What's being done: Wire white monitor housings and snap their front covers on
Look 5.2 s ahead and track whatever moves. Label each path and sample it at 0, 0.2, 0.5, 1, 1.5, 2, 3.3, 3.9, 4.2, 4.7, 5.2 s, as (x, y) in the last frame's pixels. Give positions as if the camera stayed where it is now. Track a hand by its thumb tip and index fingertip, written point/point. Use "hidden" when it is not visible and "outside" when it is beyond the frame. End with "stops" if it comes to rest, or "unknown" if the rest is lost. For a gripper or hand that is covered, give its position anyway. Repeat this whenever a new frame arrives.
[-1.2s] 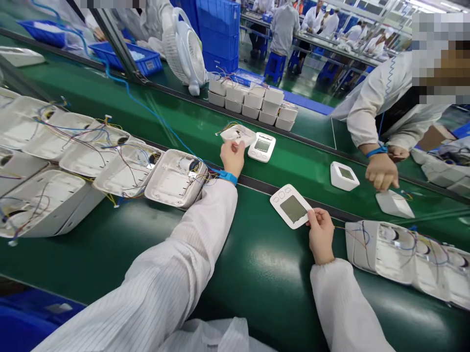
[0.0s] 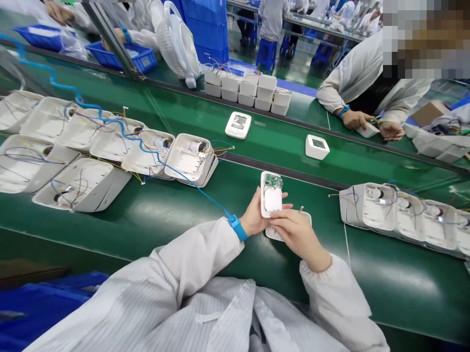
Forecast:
white front cover with screen: (272, 194) (269, 194) (277, 192) (281, 195) (280, 197) (282, 201) (285, 201) (284, 202) (286, 204) (285, 202) (293, 197)
left hand: (259, 186)/(286, 193) (262, 185)/(287, 194) (269, 189)/(289, 196) (282, 209)/(291, 200) (283, 213)/(290, 201) (287, 219)/(291, 203) (288, 219)/(291, 202) (285, 222)/(292, 210) (285, 224)/(291, 214) (284, 220)/(291, 212) (292, 230)/(287, 192)
right hand: (277, 225)/(269, 224) (299, 210)/(296, 211) (298, 208)/(293, 209) (294, 209)/(291, 215) (295, 205)/(294, 206) (286, 210)/(288, 215) (289, 209)/(289, 214) (289, 209)/(298, 192) (290, 210)/(293, 194) (289, 210)/(295, 194) (288, 212)/(283, 219)

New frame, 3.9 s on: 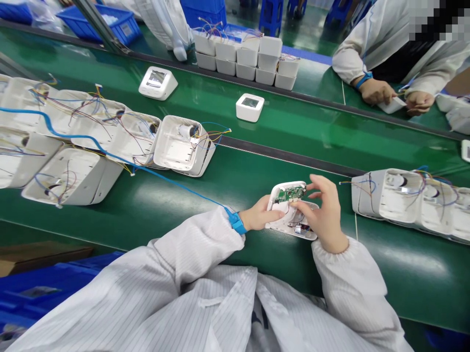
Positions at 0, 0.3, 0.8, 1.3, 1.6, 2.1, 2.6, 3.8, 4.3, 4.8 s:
white front cover with screen: (286, 200) (287, 203) (287, 201) (296, 192) (285, 187) (283, 192) (279, 188) (282, 190) (283, 191) (287, 193)
left hand: (288, 215)/(296, 201) (288, 217)/(295, 206) (287, 214)/(295, 203) (296, 223)/(291, 180) (288, 216)/(287, 171) (283, 222)/(287, 179) (278, 215)/(285, 179) (280, 215)/(290, 182) (281, 216)/(291, 182) (285, 220)/(294, 182)
right hand: (293, 200)/(303, 181) (294, 202)/(298, 184) (293, 201)/(300, 183) (291, 204)/(286, 211) (304, 195)/(306, 188) (292, 204)/(292, 206) (286, 199)/(286, 200) (290, 200)/(284, 202) stops

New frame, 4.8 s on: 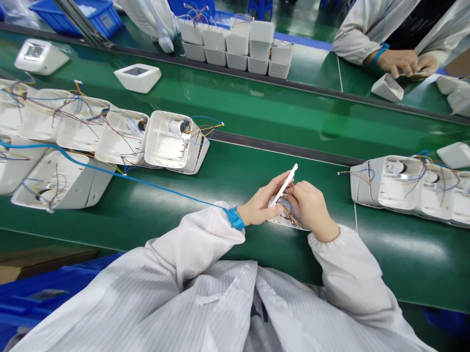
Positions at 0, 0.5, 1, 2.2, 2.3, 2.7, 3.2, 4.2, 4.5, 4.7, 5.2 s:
white front cover with screen: (283, 186) (283, 185) (284, 186) (289, 193) (291, 194) (298, 214) (297, 217) (296, 215) (297, 213) (296, 211) (292, 196)
white housing with wires: (289, 214) (289, 214) (289, 214) (289, 214) (289, 214) (298, 217) (296, 220) (295, 218) (296, 215) (295, 214) (289, 192)
left hand: (283, 213)/(291, 174) (286, 213)/(289, 171) (287, 213)/(290, 172) (291, 222)/(296, 177) (291, 223)/(296, 178) (290, 232)/(309, 202) (286, 233)/(305, 209) (290, 239)/(306, 204) (291, 238)/(304, 198) (291, 237)/(302, 195) (291, 216)/(295, 187)
right hand: (286, 192)/(285, 198) (300, 195)/(297, 194) (299, 196)/(298, 196) (296, 200)/(290, 201) (298, 200)/(292, 200) (302, 204)/(293, 200) (290, 189)/(284, 186) (297, 181)/(286, 187) (294, 182)/(287, 185) (292, 183)/(287, 184) (301, 178)/(302, 170)

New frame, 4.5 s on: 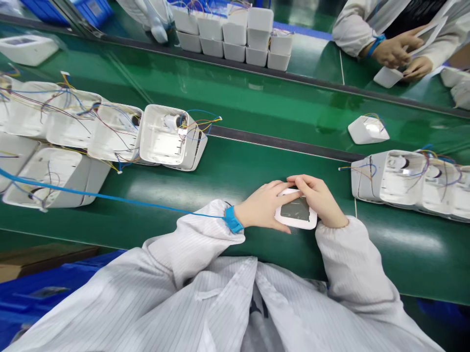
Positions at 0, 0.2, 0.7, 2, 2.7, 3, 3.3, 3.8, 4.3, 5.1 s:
white front cover with screen: (297, 209) (295, 209) (286, 192) (257, 207) (261, 195) (261, 169) (243, 194) (251, 194) (298, 169) (326, 83)
white housing with wires: (297, 212) (296, 211) (289, 188) (271, 190) (267, 182) (265, 171) (250, 183) (254, 182) (298, 173) (326, 89)
left hand: (291, 234)/(304, 194) (291, 234)/(302, 191) (291, 212)/(295, 183) (287, 193)/(288, 180) (276, 175)/(279, 169) (265, 162)/(269, 153) (285, 192)/(277, 158) (285, 186)/(275, 166) (276, 177)/(270, 154) (283, 178)/(284, 170)
right hand: (294, 178)/(287, 181) (292, 179)/(287, 180) (302, 173)/(302, 166) (304, 177)/(298, 173) (305, 173)/(295, 166) (284, 185)/(285, 176) (287, 188)/(290, 174) (286, 185)/(287, 173) (311, 165)/(306, 173) (301, 164)/(296, 164)

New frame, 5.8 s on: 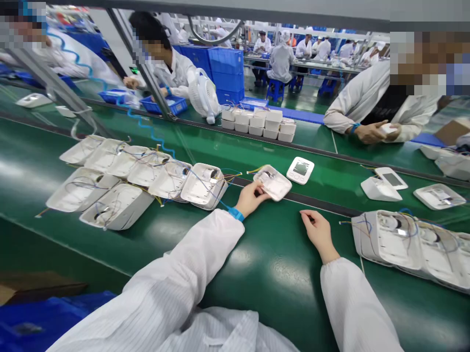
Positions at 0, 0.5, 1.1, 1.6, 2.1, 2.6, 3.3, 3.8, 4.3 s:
white housing with wires: (272, 183) (193, 251) (152, 230) (85, 208) (111, 199) (103, 202) stops
white housing with wires: (380, 190) (380, 190) (380, 190) (380, 190) (380, 190) (380, 190) (380, 190) (295, 171) (274, 214)
left hand: (269, 195)/(264, 189) (190, 246)/(198, 237) (169, 239)/(155, 222) (119, 220)/(74, 204) (123, 208)/(103, 195) (108, 211)/(73, 202) (285, 221)/(288, 212) (284, 224)/(288, 216) (258, 199)/(263, 194)
right hand: (304, 214)/(300, 213) (301, 217)/(300, 216) (301, 218)/(300, 216) (301, 218)/(300, 216) (301, 218)/(300, 217) (301, 217)/(300, 216) (305, 210)/(302, 207) (296, 183)/(300, 177) (300, 220)/(301, 222)

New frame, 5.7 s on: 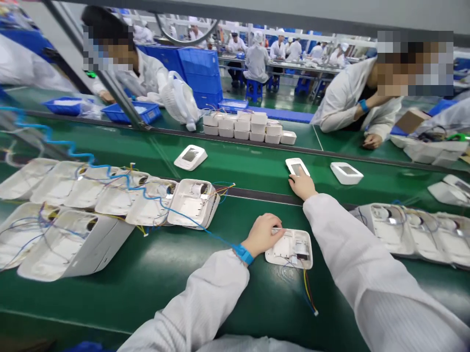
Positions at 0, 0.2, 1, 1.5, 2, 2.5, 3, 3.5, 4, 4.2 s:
white housing with wires: (289, 248) (293, 248) (304, 265) stops
white front cover with screen: (297, 169) (310, 175) (341, 251) (330, 248) (338, 244) (349, 249) (343, 251) stops
left hand: (283, 231)/(281, 232) (283, 230)/(282, 232) (285, 245)/(288, 226) (275, 235)/(291, 231) (285, 249)/(286, 233) (290, 254)/(291, 236) (289, 258)/(288, 237) (290, 258)/(289, 238) stops
right hand: (290, 179)/(290, 176) (310, 184)/(310, 179) (312, 256)/(311, 245) (308, 278)/(298, 256) (302, 243)/(292, 243) (301, 238)/(298, 240) (296, 245)/(297, 251) (296, 244)/(297, 251) (296, 244)/(297, 250) (297, 244)/(298, 242)

